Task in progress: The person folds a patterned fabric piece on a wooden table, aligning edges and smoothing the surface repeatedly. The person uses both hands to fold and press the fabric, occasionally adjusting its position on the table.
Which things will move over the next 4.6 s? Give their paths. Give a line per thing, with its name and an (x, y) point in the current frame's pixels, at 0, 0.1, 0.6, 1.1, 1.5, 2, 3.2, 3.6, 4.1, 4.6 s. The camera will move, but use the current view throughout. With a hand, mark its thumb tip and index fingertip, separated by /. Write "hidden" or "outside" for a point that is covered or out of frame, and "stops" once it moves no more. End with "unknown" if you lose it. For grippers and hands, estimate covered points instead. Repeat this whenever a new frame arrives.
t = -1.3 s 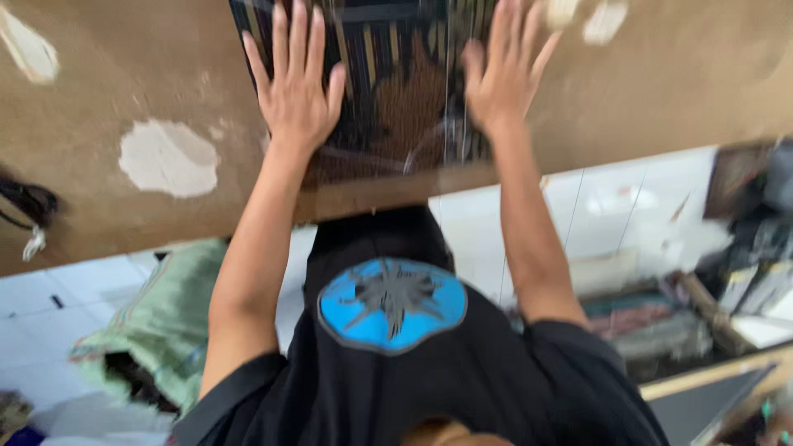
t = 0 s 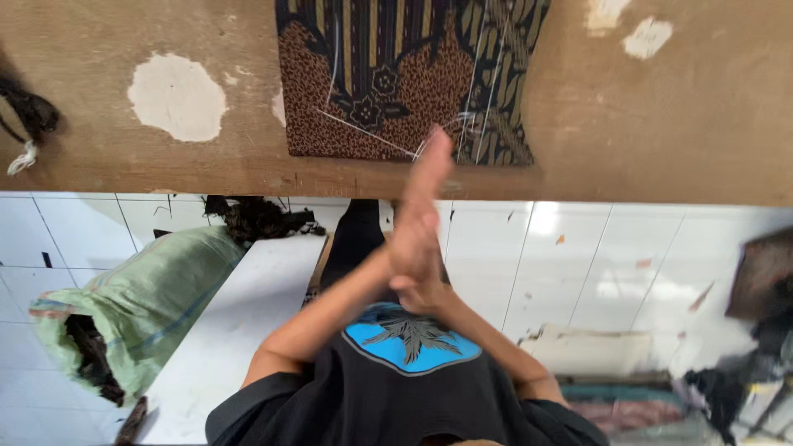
patterned batik fabric with chalk lines: (403, 68) (403, 68) (403, 68) (403, 68) (403, 68) (403, 68) (415, 122) (422, 128) (418, 126) (415, 126)
left hand: (438, 227)/(439, 155) (478, 267)/(485, 187) (504, 320)/(510, 257) (465, 292)/(480, 253) (463, 323)/(485, 296) (354, 173)/(357, 174) (329, 142)/(336, 138) (333, 144)/(343, 141) (335, 152)/(328, 144) (337, 142)/(343, 140)
right hand: (421, 227)/(452, 178) (454, 248)/(494, 195) (502, 377)/(542, 272) (398, 338)/(371, 297) (417, 291)/(408, 269) (485, 213)/(491, 218) (516, 157)/(518, 146) (537, 155)/(522, 150) stops

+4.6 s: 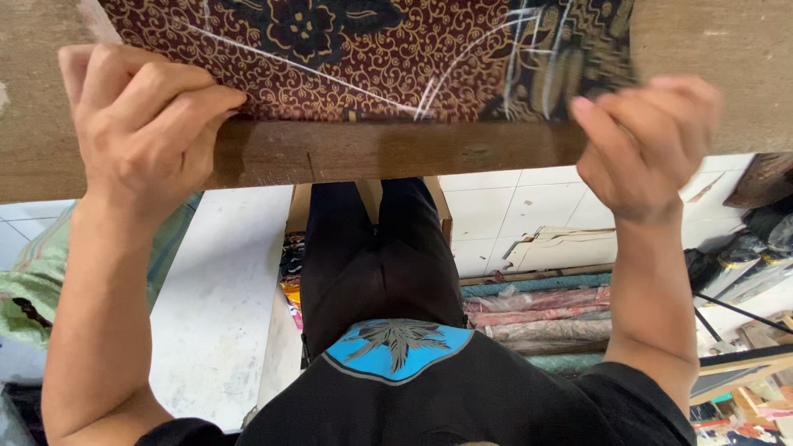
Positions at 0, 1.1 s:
patterned batik fabric with chalk lines: (378, 47) (451, 42)
left hand: (230, 96)/(238, 94) (251, 124)/(225, 98)

